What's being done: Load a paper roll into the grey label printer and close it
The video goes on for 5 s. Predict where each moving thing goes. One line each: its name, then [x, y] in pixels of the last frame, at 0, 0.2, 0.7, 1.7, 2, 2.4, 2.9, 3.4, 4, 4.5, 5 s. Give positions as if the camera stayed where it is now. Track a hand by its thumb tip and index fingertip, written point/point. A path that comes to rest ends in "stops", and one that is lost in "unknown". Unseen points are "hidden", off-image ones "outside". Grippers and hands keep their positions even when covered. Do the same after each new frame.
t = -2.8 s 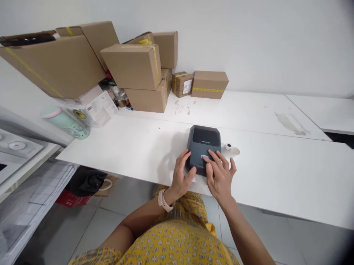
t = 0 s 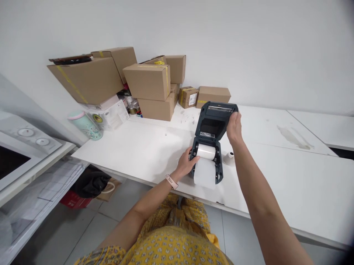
large white paper roll: [206, 152] [206, 152] [203, 152] [238, 145] [238, 140] [229, 142] [226, 143] stops
small white paper roll: [229, 158] [229, 158] [229, 158] [229, 158] [229, 158] [229, 158] [229, 158] [236, 159] [205, 157] stops
left hand: [198, 157]/[194, 148] [198, 157]/[194, 147] [194, 155]/[193, 156] [194, 156]/[192, 157] [194, 155]/[192, 157] [194, 156]/[192, 157] [194, 155]/[193, 156] [194, 155]/[193, 157] [194, 154]/[193, 155] [199, 153]/[193, 143] [199, 154]/[195, 150]
right hand: [235, 112]/[233, 109] [228, 118]/[227, 122] [203, 159]/[200, 144] [238, 149]/[235, 135] [236, 145]/[234, 132] [229, 148]/[225, 136] [238, 152]/[233, 149] [237, 154]/[229, 152] [205, 155]/[199, 153] [202, 156]/[202, 157] [206, 156]/[204, 155]

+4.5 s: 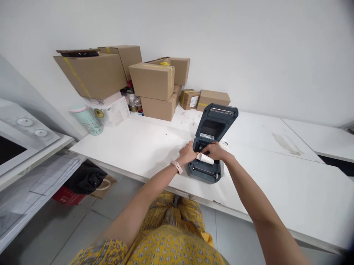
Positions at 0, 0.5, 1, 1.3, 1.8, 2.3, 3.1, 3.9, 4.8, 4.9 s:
left hand: [199, 153]/[193, 143] [199, 154]/[195, 149] [200, 164]/[203, 160] [206, 169]/[205, 170] [206, 172]/[206, 171] [205, 173]/[205, 171] [203, 170]/[202, 172] [202, 170]/[202, 173] [204, 173]/[204, 171] [204, 173]/[204, 171]
right hand: [202, 156]/[201, 157] [205, 156]/[203, 155] [205, 155]/[206, 155] [203, 157]/[205, 156] [203, 157]/[205, 156] [203, 157]/[205, 156] [207, 152]/[203, 149] [212, 153]/[201, 148] stops

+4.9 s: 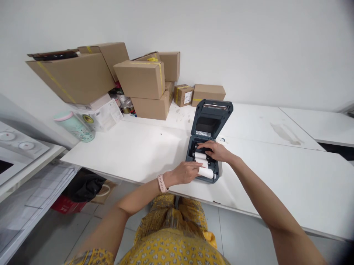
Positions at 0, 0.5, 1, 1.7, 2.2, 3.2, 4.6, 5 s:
grey label printer with hinged lid: [206, 139] [206, 139] [205, 141] [205, 153] [204, 155] [205, 153] [204, 156] [204, 156]
left hand: [201, 174]/[201, 173] [201, 177]/[202, 174] [202, 187]/[203, 187] [198, 188]/[200, 188] [198, 185]/[199, 186] [190, 175]/[195, 173] [205, 189]/[200, 197] [206, 188]/[199, 195]
right hand: [208, 152]/[197, 148] [206, 151]/[200, 148] [229, 107]/[233, 98] [216, 166]/[211, 154] [214, 178]/[208, 166] [216, 177]/[207, 165] [210, 172]/[203, 162] [207, 169]/[202, 162]

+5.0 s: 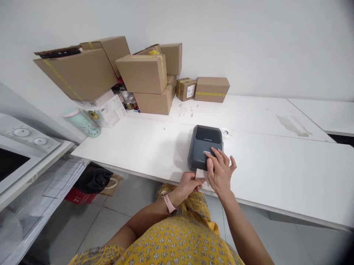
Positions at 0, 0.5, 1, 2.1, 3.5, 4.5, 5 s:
grey label printer with hinged lid: [207, 147] [209, 147] [209, 140] [208, 133] stops
small white paper roll: [205, 149] [205, 149] [205, 149] [205, 149] [210, 146] [237, 151] [237, 151]
left hand: [209, 177]/[202, 184] [185, 153]/[186, 148] [192, 151]/[198, 147] [194, 165]/[203, 171] [192, 145]/[194, 141] [192, 143]/[195, 139] [192, 143]/[194, 137]
right hand: [210, 159]/[206, 153] [220, 163]/[229, 147] [234, 113]/[242, 96] [220, 140]/[218, 135] [208, 149]/[202, 144] [242, 146]/[243, 137] [223, 139]/[226, 128]

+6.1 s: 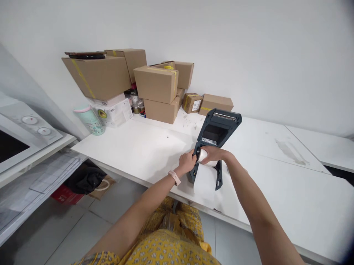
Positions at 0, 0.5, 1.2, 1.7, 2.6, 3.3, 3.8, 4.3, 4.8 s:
grey label printer with hinged lid: [211, 146] [211, 146] [210, 147] [210, 147] [212, 148] [212, 148] [212, 148] [212, 150] [210, 159]
left hand: [195, 156]/[196, 150] [195, 156]/[196, 150] [209, 204]/[216, 180] [207, 198]/[212, 181] [206, 171]/[210, 170] [207, 184]/[211, 184] [205, 189]/[209, 187] [203, 190]/[208, 190] [201, 190]/[204, 189]
right hand: [203, 163]/[200, 153] [217, 133]/[215, 128] [233, 111]/[230, 109] [232, 109]/[229, 108] [221, 167]/[216, 168] [219, 171]/[216, 172] [231, 149]/[227, 142] [244, 119]/[234, 115] [221, 179]/[219, 166]

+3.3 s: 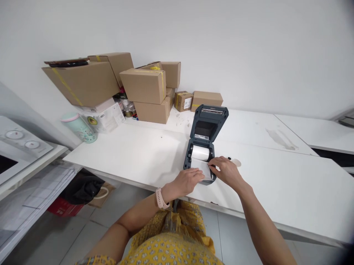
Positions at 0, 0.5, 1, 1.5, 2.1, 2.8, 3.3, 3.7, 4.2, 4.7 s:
grey label printer with hinged lid: [203, 144] [203, 144] [204, 146] [202, 155] stops
left hand: [200, 179]/[204, 179] [199, 185]/[203, 182] [197, 186]/[202, 185] [195, 186]/[198, 185] [193, 163]/[190, 150] [197, 162]/[185, 147] [189, 180]/[185, 179] [198, 182]/[195, 190] [183, 172]/[182, 167] [189, 166]/[186, 156]
right hand: [212, 165]/[209, 166] [219, 143]/[215, 136] [228, 113]/[219, 110] [213, 173]/[210, 160] [214, 178]/[209, 166] [215, 179]/[207, 169] [220, 176]/[209, 166] [218, 175]/[208, 167] [204, 168]/[200, 162] [221, 174]/[220, 163]

